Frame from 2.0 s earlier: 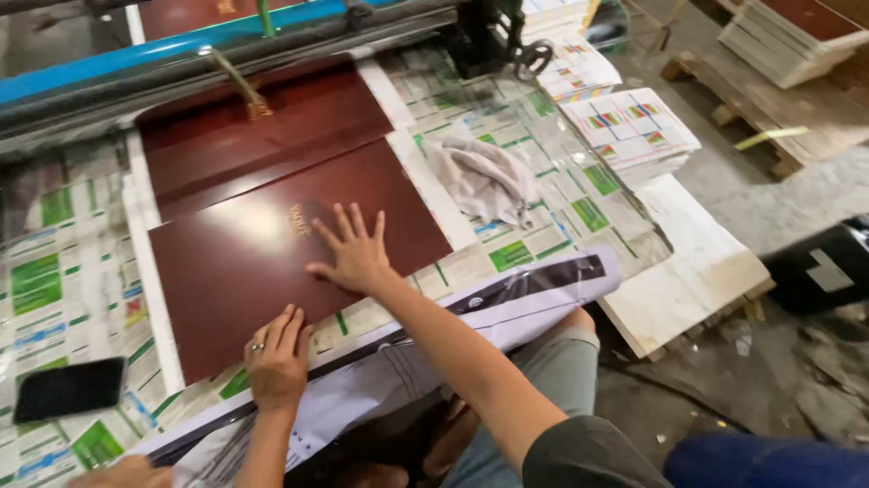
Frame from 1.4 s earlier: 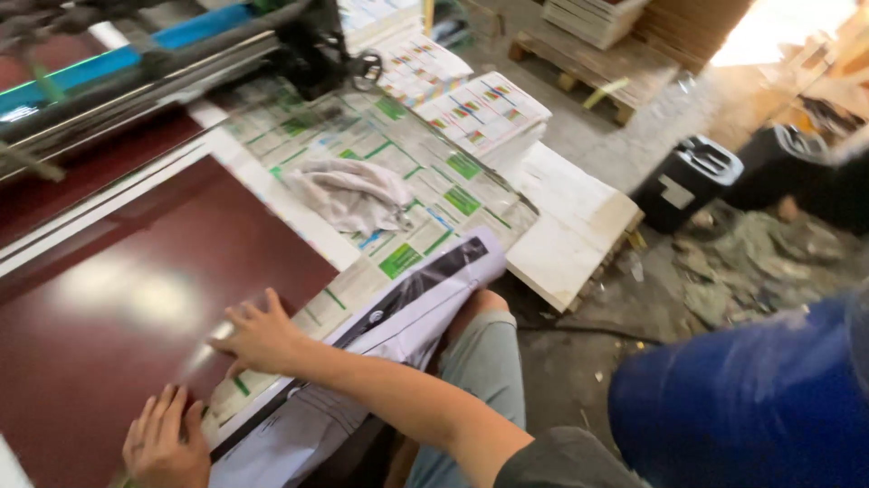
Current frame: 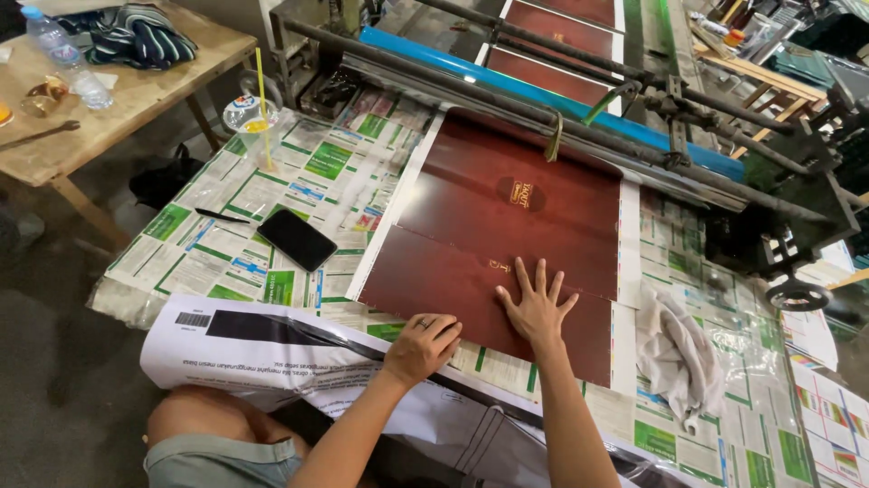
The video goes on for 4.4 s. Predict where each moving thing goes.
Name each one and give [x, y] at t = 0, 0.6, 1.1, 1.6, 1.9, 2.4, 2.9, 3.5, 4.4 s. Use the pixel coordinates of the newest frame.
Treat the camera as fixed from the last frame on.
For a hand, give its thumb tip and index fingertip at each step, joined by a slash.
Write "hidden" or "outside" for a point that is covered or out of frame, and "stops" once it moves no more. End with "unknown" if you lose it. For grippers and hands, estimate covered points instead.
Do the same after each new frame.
maroon printed sheet: [520, 194] [530, 169] [530, 169] [530, 169] [530, 169] hidden hidden hidden hidden
maroon printed sheet: [482, 298] [482, 298] [499, 278] [515, 252] [515, 246] [534, 200] [533, 179] [531, 55] [531, 55]
maroon printed sheet: hidden hidden hidden hidden hidden [489, 290] [489, 290] [503, 260] [508, 236]
left hand: [457, 341]/[458, 326] [458, 348]/[459, 306] outside [412, 360]/[426, 327] [424, 344]/[431, 315] [425, 327]/[431, 314] [423, 324]/[428, 306] [425, 322]/[431, 304] [426, 329]/[438, 311]
right hand: [497, 291]/[520, 259] [496, 284]/[521, 254] [504, 352]/[509, 318] [514, 338]/[514, 314] [487, 351]/[509, 317] [502, 297]/[526, 268] [509, 272]/[532, 243] [508, 346]/[507, 319] [495, 341]/[513, 308]

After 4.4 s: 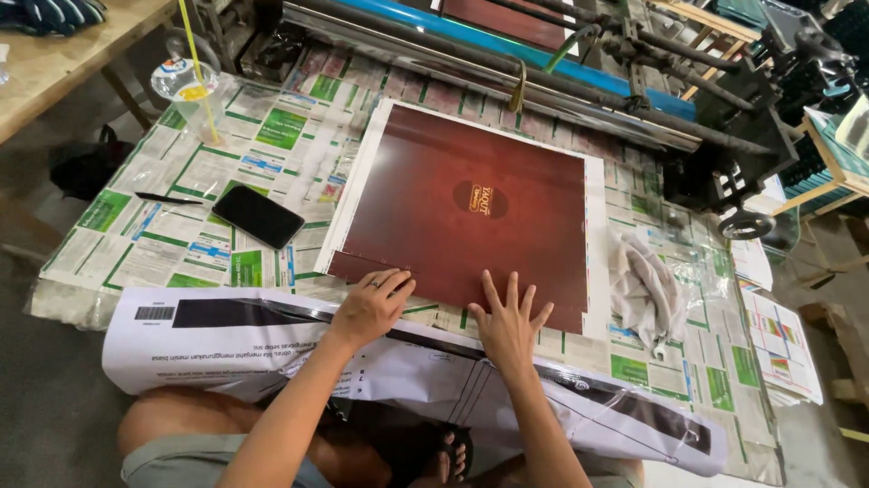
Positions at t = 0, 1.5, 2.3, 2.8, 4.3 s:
maroon printed sheet: [479, 199] [507, 21] stops
maroon printed sheet: hidden [472, 224] [477, 217] [481, 220] outside
left hand: [402, 302]/[412, 283] [407, 304]/[411, 280] [409, 322]/[419, 296] [408, 314]/[419, 290] [406, 302]/[410, 279]
right hand: [471, 306]/[486, 272] [452, 310]/[470, 267] [490, 284]/[488, 263] [466, 324]/[488, 289] [453, 315]/[476, 271]

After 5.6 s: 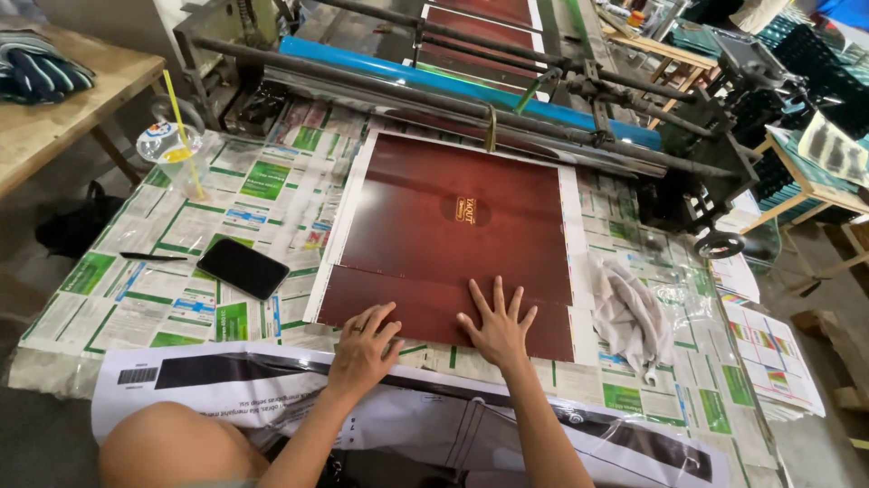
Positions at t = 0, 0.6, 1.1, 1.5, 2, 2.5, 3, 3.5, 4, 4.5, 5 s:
maroon printed sheet: [464, 210] [470, 177] [484, 44] [484, 44] [484, 44] [484, 44] [484, 44] hidden hidden hidden hidden
maroon printed sheet: [441, 312] [441, 312] [441, 312] [475, 256] [472, 249] [467, 224] [469, 186] [469, 154] [454, 57] stops
maroon printed sheet: hidden hidden hidden hidden hidden hidden [444, 251] [444, 251] [444, 251] [427, 246] [445, 230]
left hand: [399, 342]/[398, 324] [396, 338]/[401, 320] [394, 337]/[401, 319] [386, 339]/[393, 317] [397, 353]/[407, 336] [397, 343]/[414, 323] [412, 339]/[414, 328] [413, 340]/[414, 326] [412, 342]/[414, 327] [416, 345]/[423, 326] [417, 346]/[425, 330]
right hand: [458, 318]/[473, 282] [459, 280]/[475, 246] [456, 280]/[474, 246] [462, 341]/[456, 307] [460, 339]/[468, 311] [464, 327]/[480, 294] [473, 284]/[487, 255] [470, 252]/[487, 224] [460, 352]/[466, 314] [472, 306]/[470, 287] [457, 347]/[471, 312]

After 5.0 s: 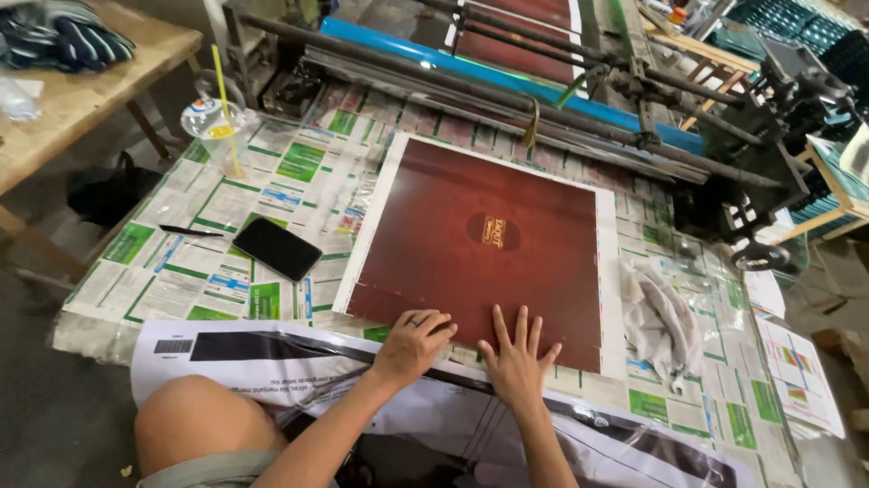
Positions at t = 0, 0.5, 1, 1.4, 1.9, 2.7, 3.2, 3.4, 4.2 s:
maroon printed sheet: [493, 232] [506, 192] [514, 163] [516, 51] [516, 51] [516, 51] hidden hidden hidden
maroon printed sheet: [461, 302] [461, 302] [461, 302] [461, 302] [498, 230] [503, 197] [509, 169] [506, 152] [506, 152]
maroon printed sheet: hidden hidden hidden hidden hidden [485, 259] [485, 259] [485, 259] [495, 231]
left hand: [444, 343]/[453, 327] [440, 345]/[452, 333] [439, 341]/[453, 328] [434, 337]/[452, 321] [446, 348]/[449, 328] [445, 345]/[453, 314] [445, 345]/[453, 314] [446, 344]/[453, 316] [453, 358]/[455, 322]
right hand: [481, 347]/[498, 313] [480, 302]/[506, 264] [487, 262]/[512, 227] [469, 360]/[477, 315] [483, 326]/[492, 297] [484, 303]/[502, 270] [492, 270]/[511, 237] [479, 291]/[500, 255] [530, 286]/[532, 273]

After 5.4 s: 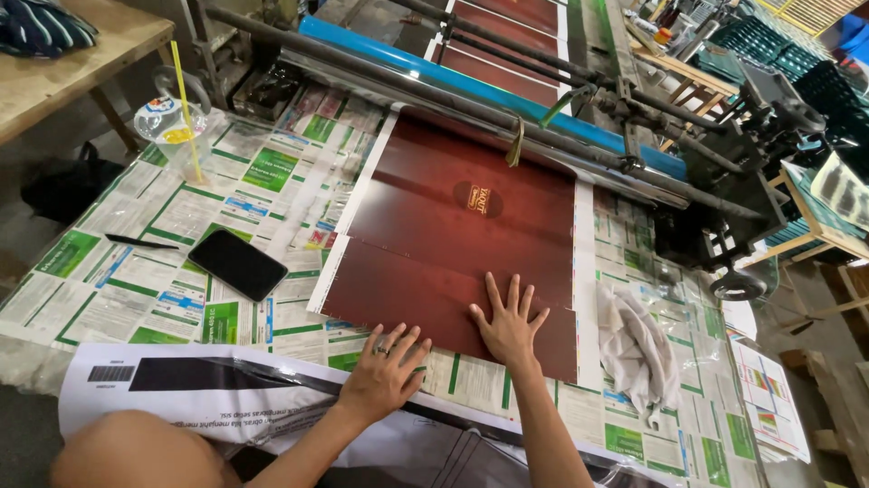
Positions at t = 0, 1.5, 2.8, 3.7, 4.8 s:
maroon printed sheet: [478, 199] [522, 66] [522, 66] hidden hidden
maroon printed sheet: [437, 301] [476, 253] [491, 202] [491, 174] hidden
maroon printed sheet: hidden hidden [439, 301] [470, 266] [479, 215]
right hand: [470, 307]/[490, 276] [466, 343]/[475, 317] [462, 301]/[485, 268] [457, 348]/[463, 313] [459, 318]/[482, 285]

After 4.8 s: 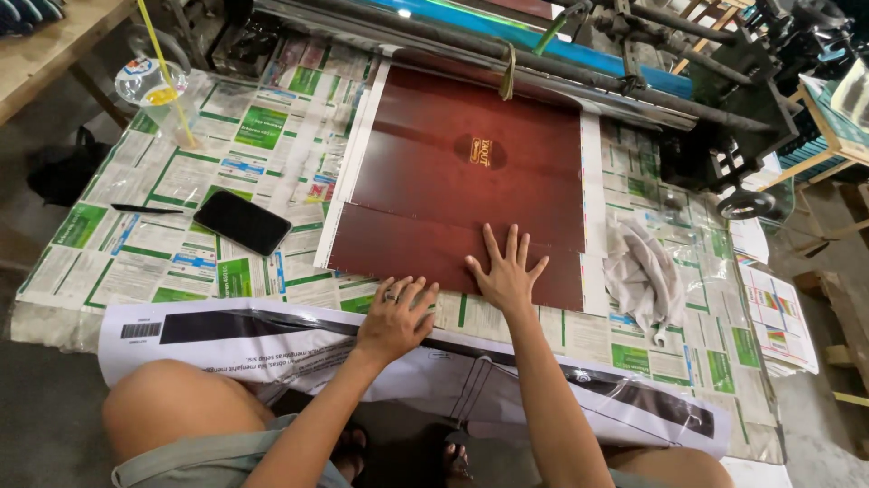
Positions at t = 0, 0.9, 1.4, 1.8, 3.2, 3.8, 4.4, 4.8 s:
maroon printed sheet: [479, 150] [486, 104] [486, 104] [486, 104] [486, 104] hidden hidden hidden
maroon printed sheet: [441, 255] [441, 255] [461, 222] [464, 198] [485, 109] [484, 101] [484, 101] hidden
maroon printed sheet: hidden hidden hidden hidden [460, 221] [472, 202] [477, 194] [472, 175]
right hand: [467, 258]/[488, 225] [467, 235]/[491, 199] [467, 291]/[481, 249] [463, 291]/[474, 260] [471, 217]/[493, 183] [469, 290]/[471, 254] [470, 298]/[482, 263] [471, 284]/[492, 251]

